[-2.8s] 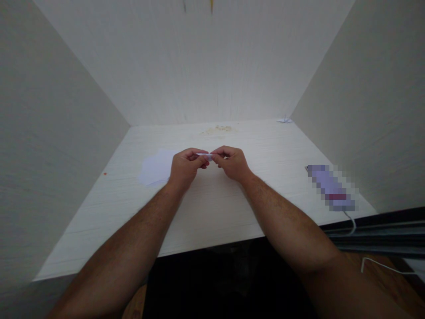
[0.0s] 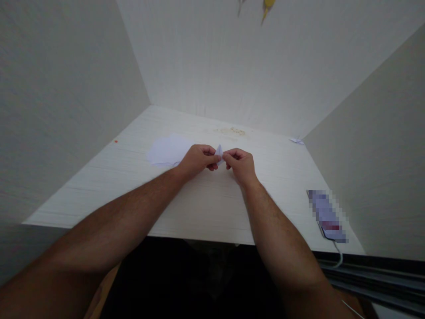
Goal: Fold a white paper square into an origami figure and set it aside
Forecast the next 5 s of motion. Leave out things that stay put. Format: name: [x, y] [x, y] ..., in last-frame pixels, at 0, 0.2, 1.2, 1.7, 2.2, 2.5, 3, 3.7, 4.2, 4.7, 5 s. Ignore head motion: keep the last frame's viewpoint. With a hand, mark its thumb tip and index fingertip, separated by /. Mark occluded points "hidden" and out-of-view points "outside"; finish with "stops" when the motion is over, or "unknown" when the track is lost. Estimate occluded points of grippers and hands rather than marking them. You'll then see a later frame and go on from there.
left hand: [223, 159]/[218, 159] [223, 159]/[218, 160] [224, 160]/[218, 163] [222, 163]/[217, 164] stops

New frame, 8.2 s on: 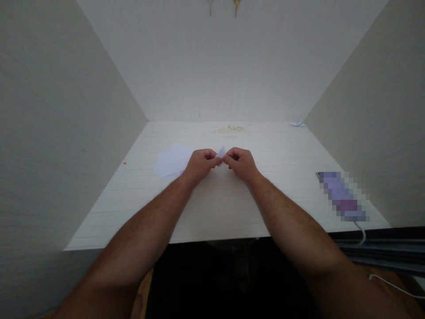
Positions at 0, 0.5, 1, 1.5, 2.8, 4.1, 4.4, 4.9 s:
folded white origami paper: [221, 155] [219, 164] [219, 161] [220, 158] [221, 156] [220, 159] stops

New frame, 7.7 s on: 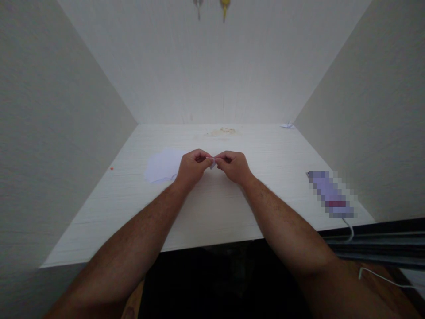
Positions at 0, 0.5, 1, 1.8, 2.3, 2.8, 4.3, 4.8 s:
right hand: [214, 160]/[215, 162] [213, 162]/[217, 164] [217, 158]/[219, 161] [216, 158]/[218, 157] [220, 154]/[222, 154] [216, 158]/[216, 154] [213, 163]/[214, 159] [213, 162]/[214, 159]

